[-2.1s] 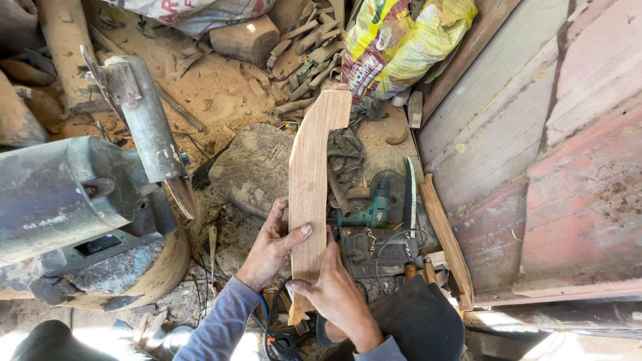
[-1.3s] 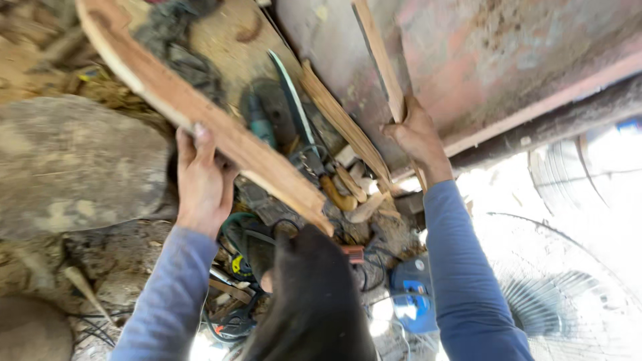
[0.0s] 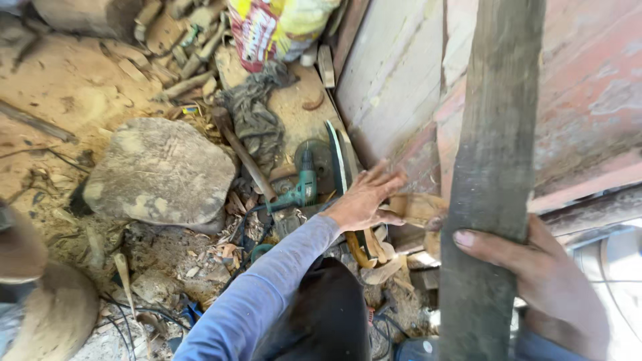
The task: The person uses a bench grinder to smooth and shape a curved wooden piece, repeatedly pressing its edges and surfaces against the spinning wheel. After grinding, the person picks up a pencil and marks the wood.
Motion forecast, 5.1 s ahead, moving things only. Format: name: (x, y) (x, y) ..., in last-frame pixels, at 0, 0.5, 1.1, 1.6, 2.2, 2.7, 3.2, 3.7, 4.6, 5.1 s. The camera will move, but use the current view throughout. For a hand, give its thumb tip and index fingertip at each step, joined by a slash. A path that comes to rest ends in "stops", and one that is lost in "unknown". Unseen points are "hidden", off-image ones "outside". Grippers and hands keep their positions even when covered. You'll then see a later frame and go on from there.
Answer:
curved wooden sheath half with dark weathered back: (492, 180) hidden (137, 247) (83, 276) stops
curved hollowed wooden sheath half, light brown: (413, 209) (242, 104) (199, 238) (213, 300) (246, 241) (207, 285) (184, 272) (157, 266) (204, 275) (194, 271)
left hand: (398, 229)/(403, 171) (260, 177)/(241, 134) (157, 213)/(159, 209) (172, 292)/(197, 281) (4, 299)/(16, 329) (8, 300)/(13, 336) (172, 304)/(193, 291) (139, 303)/(148, 281) (135, 287)/(161, 271) (162, 300)/(159, 284)
right hand: (470, 237)/(464, 219) (462, 133)/outside (206, 230)/(237, 193) (213, 220)/(226, 218) (165, 169)/(165, 170) (114, 229)/(118, 234) (105, 218)/(108, 221) (108, 211)/(102, 213) (139, 206)/(135, 224) (121, 225)/(130, 220)

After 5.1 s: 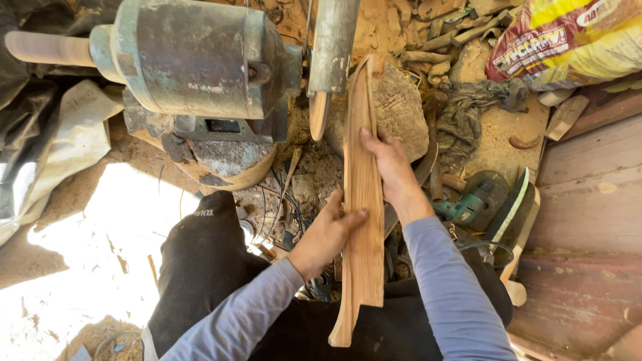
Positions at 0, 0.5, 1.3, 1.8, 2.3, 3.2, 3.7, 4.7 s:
curved hollowed wooden sheath half, light brown: (363, 201) (345, 201) (343, 182) (344, 198) (351, 215) (362, 233) (358, 228) (355, 228)
left hand: (362, 211)/(349, 193) (348, 186)/(356, 190) (347, 176)/(354, 180) (349, 190)/(354, 193) (359, 222)/(364, 222) (386, 266)/(386, 257) (371, 242)/(371, 235) (368, 245)/(369, 238)
right hand: (365, 130)/(358, 128) (340, 123)/(345, 106) (335, 116)/(344, 95) (335, 129)/(352, 108) (337, 158)/(343, 138) (347, 189)/(345, 163) (342, 168)/(341, 144) (341, 171)/(341, 150)

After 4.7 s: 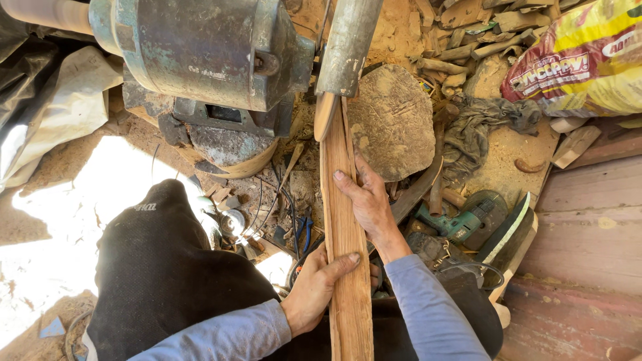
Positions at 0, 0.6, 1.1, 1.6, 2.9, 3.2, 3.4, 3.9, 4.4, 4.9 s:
curved hollowed wooden sheath half, light brown: (345, 236) (342, 218) (339, 224) (335, 217) (336, 184) (336, 194) (336, 205) (342, 231) (367, 252) (394, 254)
left hand: (356, 256)/(358, 248) (351, 235)/(354, 229) (348, 244)/(351, 236) (344, 243)/(346, 235) (344, 188)/(348, 190) (343, 204)/(347, 202) (343, 217)/(346, 213) (352, 265)/(354, 257) (348, 224)/(359, 228) (370, 203)/(376, 201)
right hand: (337, 175)/(341, 152) (338, 156)/(350, 136) (336, 164)/(346, 147) (331, 163)/(345, 143) (338, 115)/(353, 98) (337, 132)/(356, 116) (334, 143)/(353, 126) (336, 184)/(346, 158) (355, 219)/(360, 184) (379, 231)/(369, 201)

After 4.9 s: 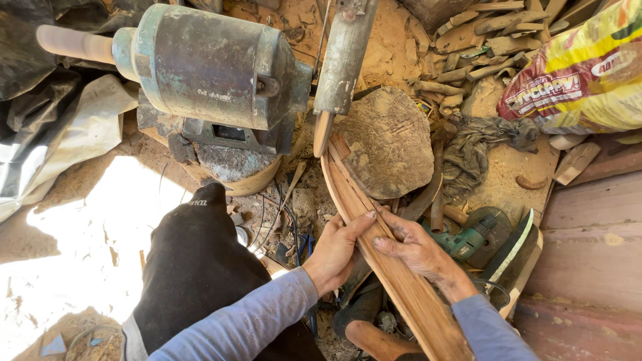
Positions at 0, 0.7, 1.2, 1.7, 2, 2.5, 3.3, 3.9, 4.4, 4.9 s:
curved hollowed wooden sheath half, light brown: (393, 266) (402, 262) (381, 259) (398, 264) (406, 266) (401, 267) (373, 253) (396, 263) (372, 258) (349, 237)
left hand: (369, 215)/(375, 214) (380, 217)/(378, 213) (365, 209)/(364, 204) (375, 217)/(372, 211) (382, 222)/(382, 215) (374, 219)/(371, 214) (355, 187)/(355, 185) (372, 216)/(368, 206) (360, 211)/(358, 199) (362, 246)/(356, 220)
right hand: (378, 243)/(369, 214) (389, 242)/(380, 211) (371, 235)/(367, 204) (383, 243)/(375, 214) (392, 245)/(383, 214) (386, 243)/(376, 214) (358, 214)/(355, 189) (381, 239)/(374, 208) (361, 223)/(358, 192) (344, 176)/(345, 159)

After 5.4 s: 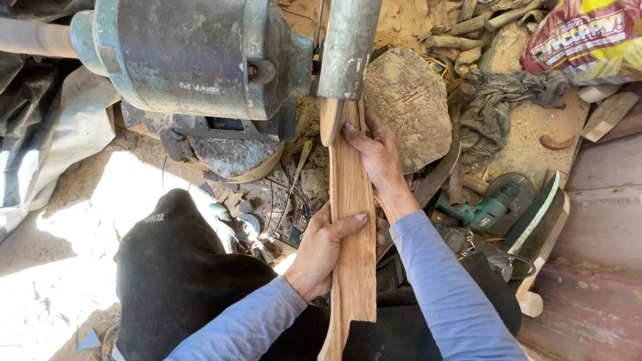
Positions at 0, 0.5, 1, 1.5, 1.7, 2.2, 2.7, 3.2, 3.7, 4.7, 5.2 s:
curved hollowed wooden sheath half, light brown: (352, 206) (349, 184) (349, 190) (350, 214) (353, 225) (386, 202) (411, 212) (402, 184) (387, 116) (350, 123) (351, 127)
left hand: (363, 217)/(364, 204) (358, 196)/(359, 185) (356, 205)/(356, 196) (362, 236)/(360, 223) (366, 254)/(365, 240) (386, 265)/(362, 216) (379, 234)/(407, 202) (368, 225)/(401, 216) (370, 224)/(368, 216) (339, 158)/(341, 173) (340, 156)/(344, 169)
right hand: (348, 129)/(361, 103) (347, 112)/(358, 85) (346, 123)/(361, 99) (343, 148)/(355, 122) (345, 160)/(345, 138) (407, 185)/(391, 162) (402, 147)/(392, 165) (396, 127)/(386, 141) (389, 91)/(387, 83) (354, 70)/(356, 49) (354, 65)/(349, 51)

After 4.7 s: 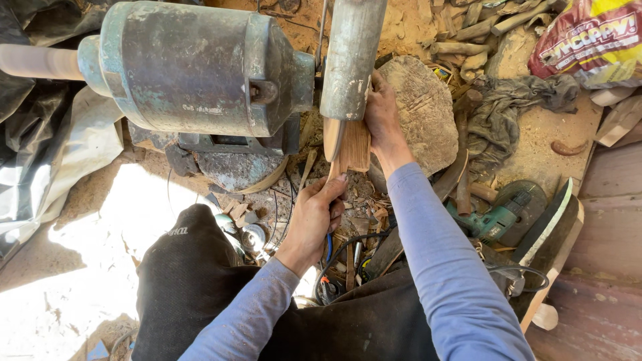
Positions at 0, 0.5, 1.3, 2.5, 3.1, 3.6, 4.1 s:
curved hollowed wooden sheath half, light brown: (353, 140) (354, 144) (350, 146) (351, 166) (353, 194) (402, 206) (379, 206)
left hand: (342, 178)/(344, 192) (343, 176)/(347, 188) (337, 201)/(340, 219) (339, 267)/(341, 279) (346, 307)/(345, 320) (362, 302)/(434, 320) (361, 250)/(384, 256)
right hand: (356, 86)/(358, 66) (356, 82)/(351, 67) (355, 108)/(365, 88) (344, 150)/(373, 128) (343, 184)/(368, 156) (393, 162)/(383, 173) (375, 151)/(374, 144)

